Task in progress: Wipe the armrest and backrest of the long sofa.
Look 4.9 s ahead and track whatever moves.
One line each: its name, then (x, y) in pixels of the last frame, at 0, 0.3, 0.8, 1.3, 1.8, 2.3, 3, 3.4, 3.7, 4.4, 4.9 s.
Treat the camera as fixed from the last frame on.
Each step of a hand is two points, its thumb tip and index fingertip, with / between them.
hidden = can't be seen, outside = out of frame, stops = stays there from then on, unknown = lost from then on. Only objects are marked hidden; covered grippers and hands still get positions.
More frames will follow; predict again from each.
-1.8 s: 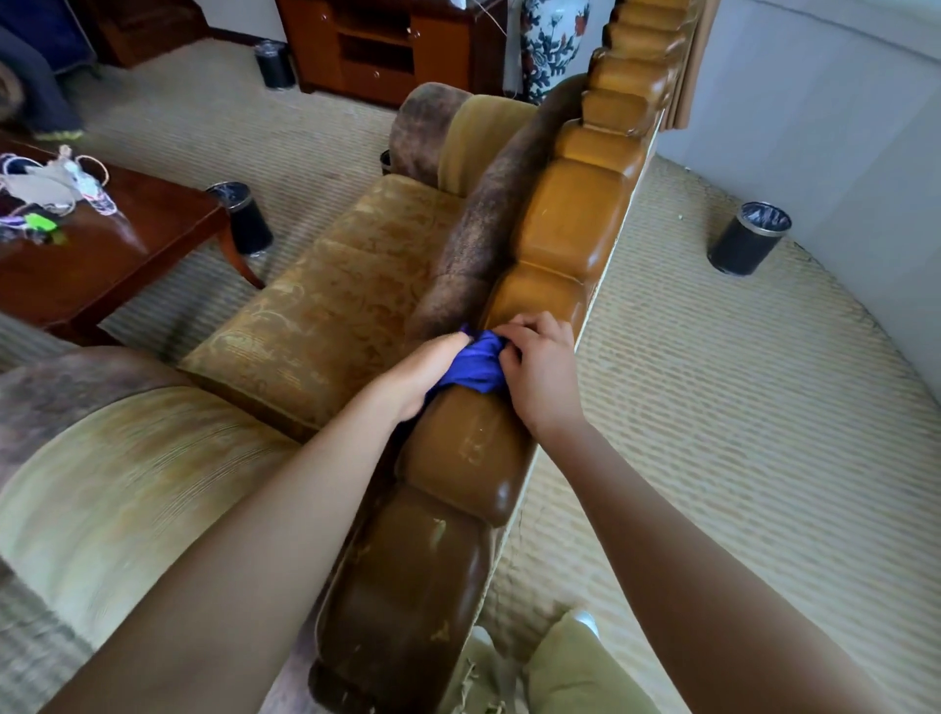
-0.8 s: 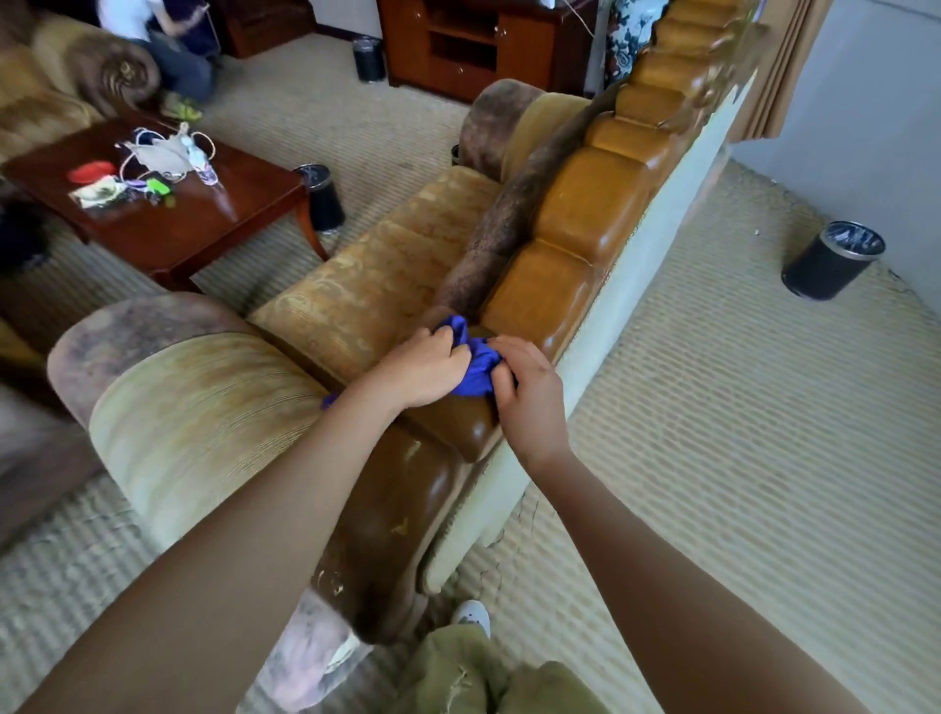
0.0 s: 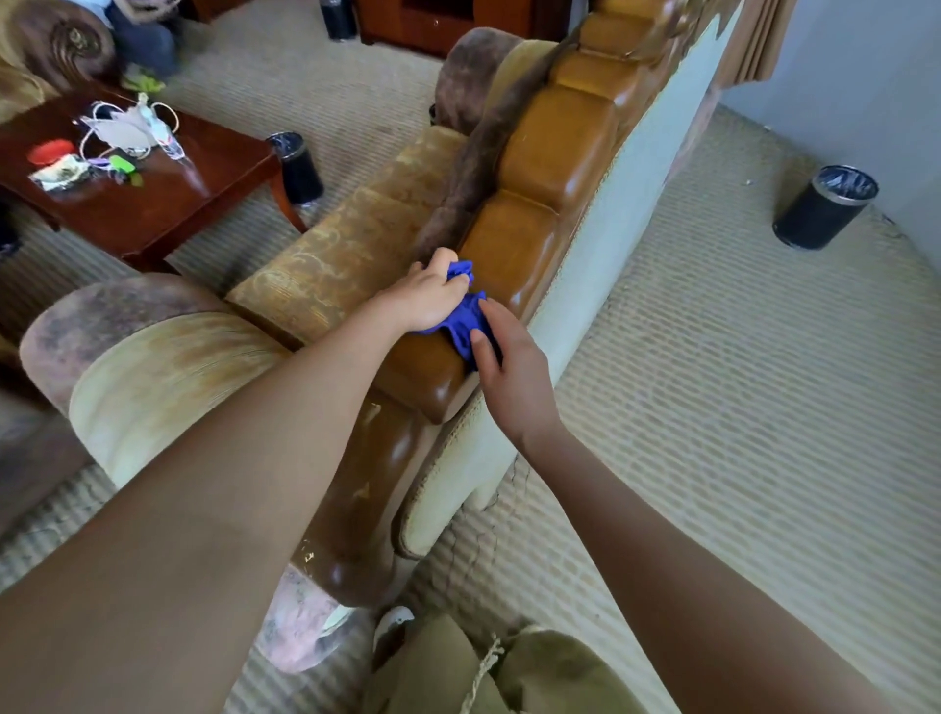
blue cleaning cloth: (462, 312) (419, 303) (415, 311) (444, 327) (454, 309) (457, 345) (384, 371) (365, 375) (363, 368) (426, 286) (438, 272)
left hand: (465, 278)/(455, 272) (430, 268)/(434, 288) (406, 266)/(413, 288) (436, 307)/(431, 292) (518, 336)/(529, 302) (491, 372)/(483, 297) (352, 380)/(367, 366) (347, 380)/(359, 337) (345, 378)/(364, 371) (423, 273)/(439, 284) (434, 248)/(447, 262)
right hand: (476, 330)/(475, 299) (450, 298)/(441, 279) (439, 284)/(422, 275) (477, 328)/(467, 304) (503, 363)/(508, 359) (462, 414)/(468, 413) (369, 412)/(372, 403) (383, 393)/(382, 381) (386, 393)/(382, 379) (455, 280)/(452, 269) (452, 270)/(459, 268)

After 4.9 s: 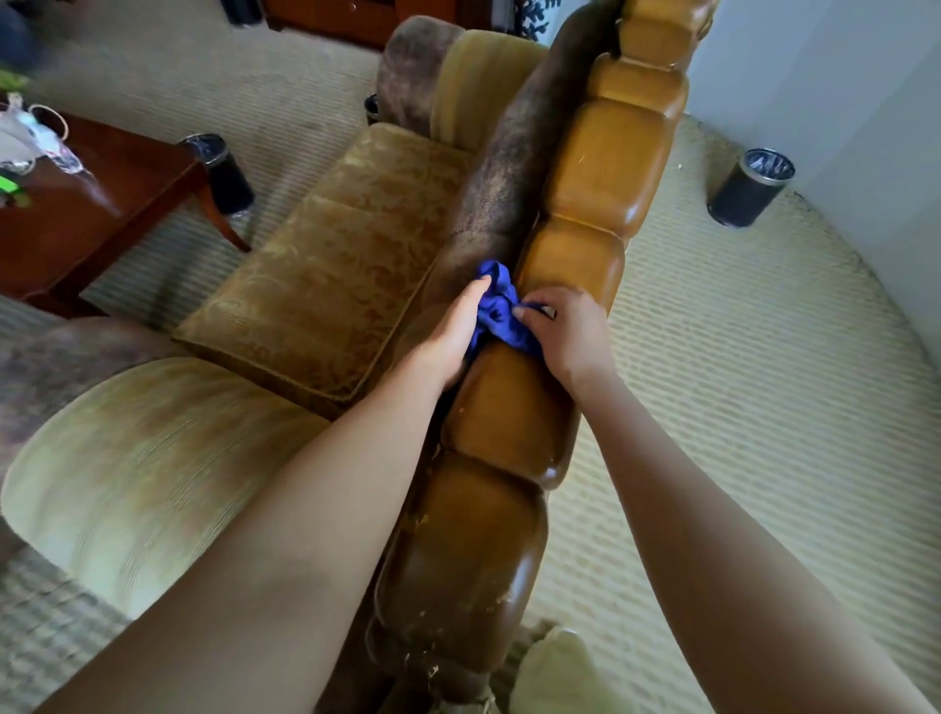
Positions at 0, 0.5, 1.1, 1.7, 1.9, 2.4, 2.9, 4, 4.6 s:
blue cleaning cloth: (500, 309) (477, 350) (385, 524) (376, 548) (372, 556) (375, 540) (458, 538) (535, 489) (540, 484)
left hand: (492, 283)/(509, 297) (481, 337)/(499, 353) (373, 515)/(401, 495) (364, 537)/(378, 507) (363, 569)/(372, 519) (360, 541)/(370, 514) (456, 599)/(431, 551) (546, 541)/(545, 460) (554, 533)/(540, 474)
right hand: (519, 307)/(520, 302) (509, 341)/(498, 332) (397, 472)/(381, 461) (374, 534)/(366, 534) (392, 557)/(384, 549) (388, 545)/(376, 536) (504, 527)/(486, 496) (557, 544)/(544, 503) (570, 548)/(547, 505)

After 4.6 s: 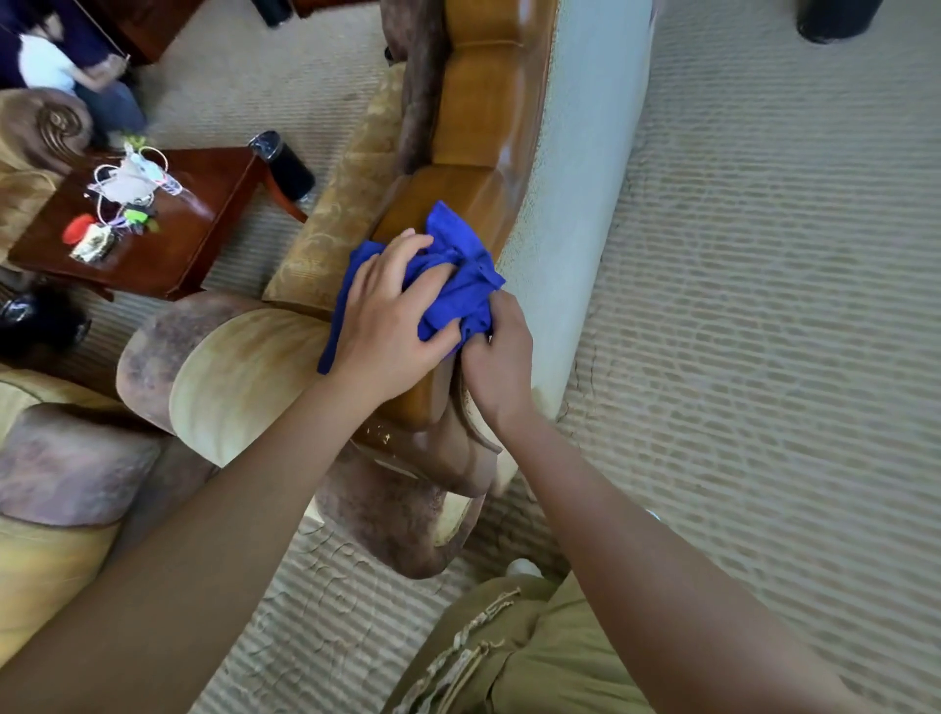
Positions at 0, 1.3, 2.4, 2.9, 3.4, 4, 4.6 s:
blue cleaning cloth: (438, 280) (504, 167) (499, 176) (502, 173) (485, 210) (408, 257) (380, 275)
left hand: (453, 316)/(444, 275) (527, 162)/(522, 138) (512, 169)/(511, 143) (518, 175)/(526, 136) (504, 217)/(487, 140) (395, 269)/(394, 221) (348, 286)/(374, 267)
right hand: (473, 330)/(458, 304) (528, 202)/(517, 168) (519, 216)/(516, 192) (518, 213)/(501, 175) (492, 279)/(486, 264) (421, 307)/(426, 259) (383, 313)/(376, 280)

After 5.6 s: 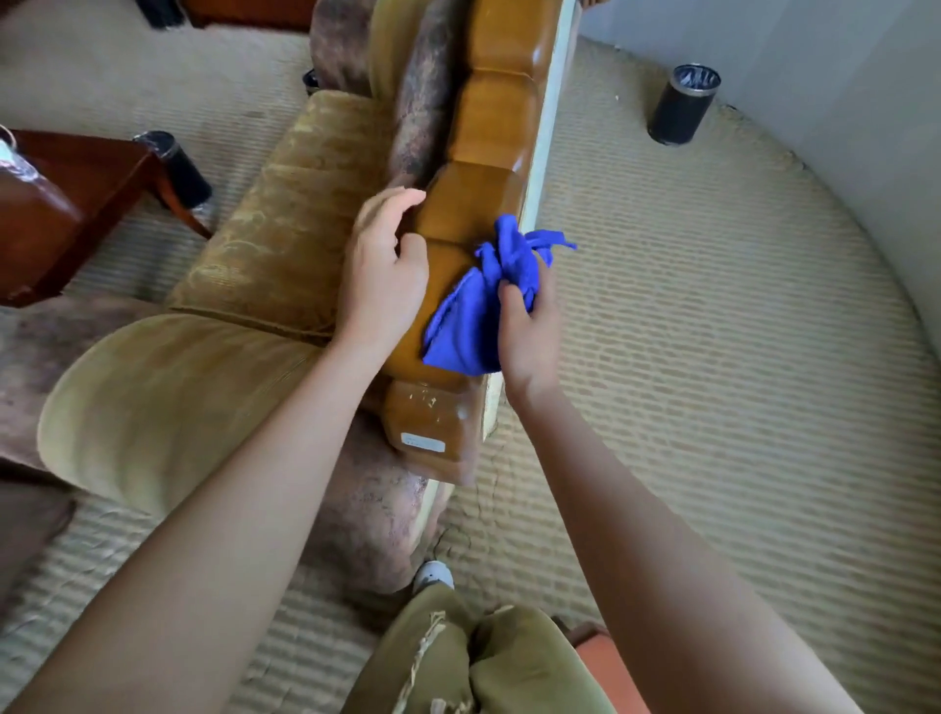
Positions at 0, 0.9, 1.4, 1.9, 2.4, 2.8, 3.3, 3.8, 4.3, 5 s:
blue cleaning cloth: (488, 294) (490, 378) (498, 355) (477, 393) (479, 404) (471, 407) (484, 397) (466, 395) (356, 368) (414, 410)
left hand: (406, 241)/(423, 202) (433, 272)/(449, 242) (429, 272)/(448, 238) (431, 267)/(449, 233) (440, 267)/(452, 231) (431, 270)/(450, 233) (427, 273)/(452, 237) (431, 278)/(467, 250) (412, 272)/(445, 252) (345, 297)/(375, 285)
right hand: (505, 289)/(495, 249) (503, 359)/(487, 366) (508, 344)/(507, 364) (492, 386)/(491, 393) (491, 393)/(487, 387) (452, 421)/(467, 394) (458, 416)/(467, 395) (440, 415)/(456, 391) (369, 398)/(358, 406) (366, 402)/(376, 406)

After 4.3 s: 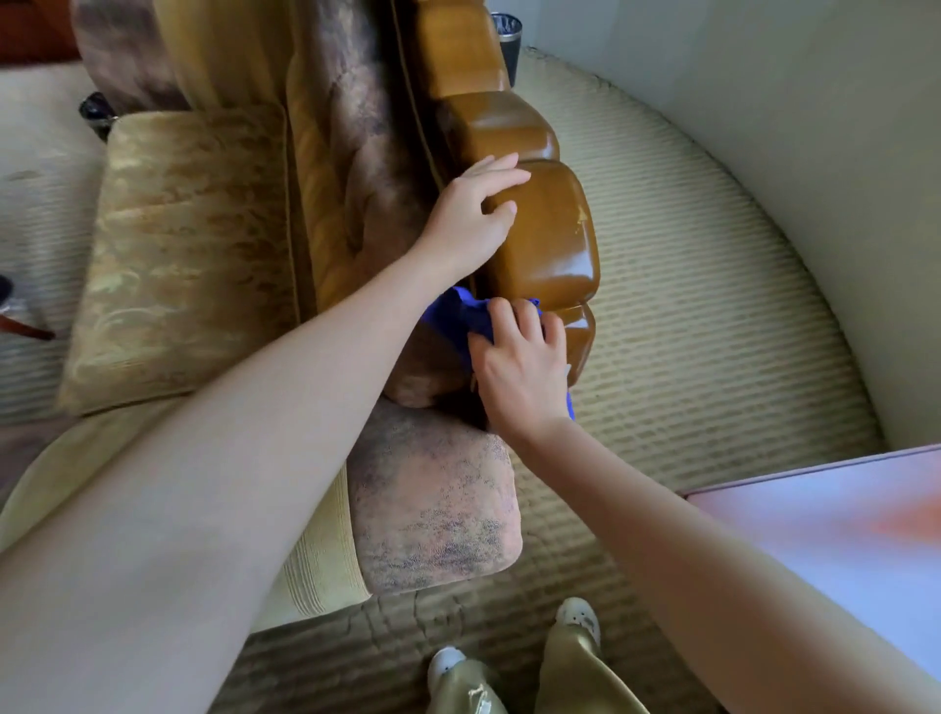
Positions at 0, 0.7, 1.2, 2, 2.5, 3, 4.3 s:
blue cleaning cloth: (478, 324) (538, 347) (539, 397) (537, 384) (574, 202) (581, 315) (551, 422)
left hand: (507, 200)/(526, 171) (423, 262)/(440, 242) (401, 302)/(426, 288) (404, 307)/(429, 286) (469, 237)/(477, 207) (543, 241)/(502, 204) (520, 363)/(495, 324)
right hand: (507, 347)/(495, 360) (491, 359)/(490, 364) (474, 411)/(468, 395) (469, 394)/(474, 382) (564, 201)/(564, 183) (604, 287)/(591, 290) (574, 395)/(564, 411)

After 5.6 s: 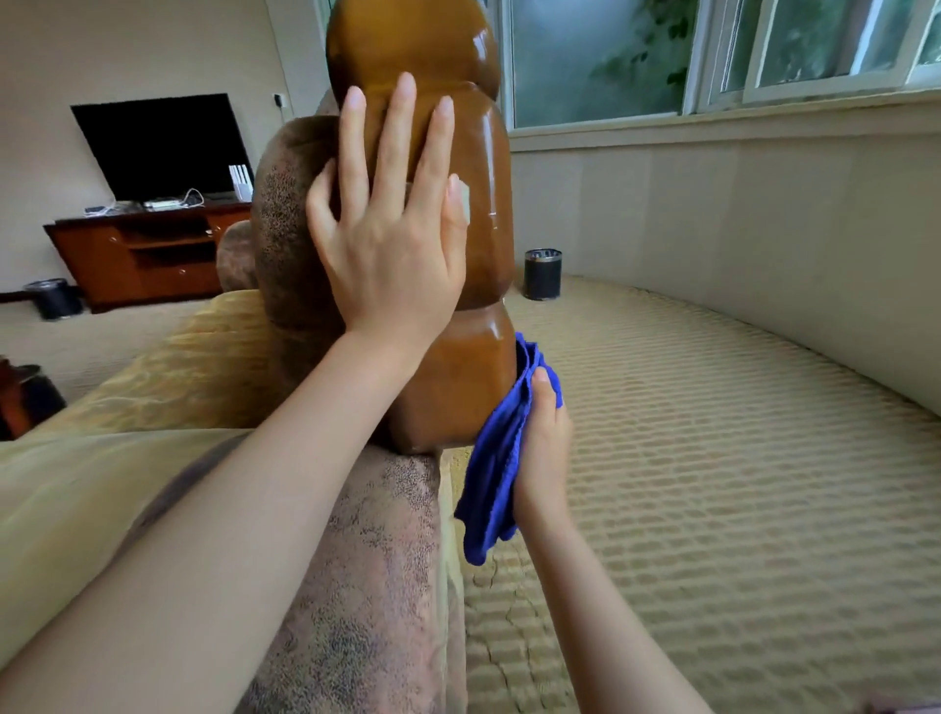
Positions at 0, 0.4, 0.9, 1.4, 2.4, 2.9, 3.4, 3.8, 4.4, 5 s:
blue cleaning cloth: (501, 445) (501, 386) (496, 364) (445, 356) (391, 365) (383, 371) (440, 414) (480, 460) (469, 495) (483, 426)
left hand: (442, 176)/(430, 103) (443, 175)/(429, 109) (428, 179)/(426, 112) (310, 166)/(337, 109) (316, 296)/(317, 279) (295, 317)/(323, 292) (375, 354)/(387, 338) (367, 353)/(375, 353) (365, 354)/(385, 342) (419, 347)/(386, 315)
right hand: (534, 371)/(517, 405) (521, 297)/(509, 316) (482, 324)/(479, 311) (363, 358)/(361, 353) (397, 407)/(403, 417) (375, 393)/(385, 403) (422, 439)/(404, 429) (501, 395)/(491, 410) (499, 445)/(485, 441) (509, 377)/(494, 363)

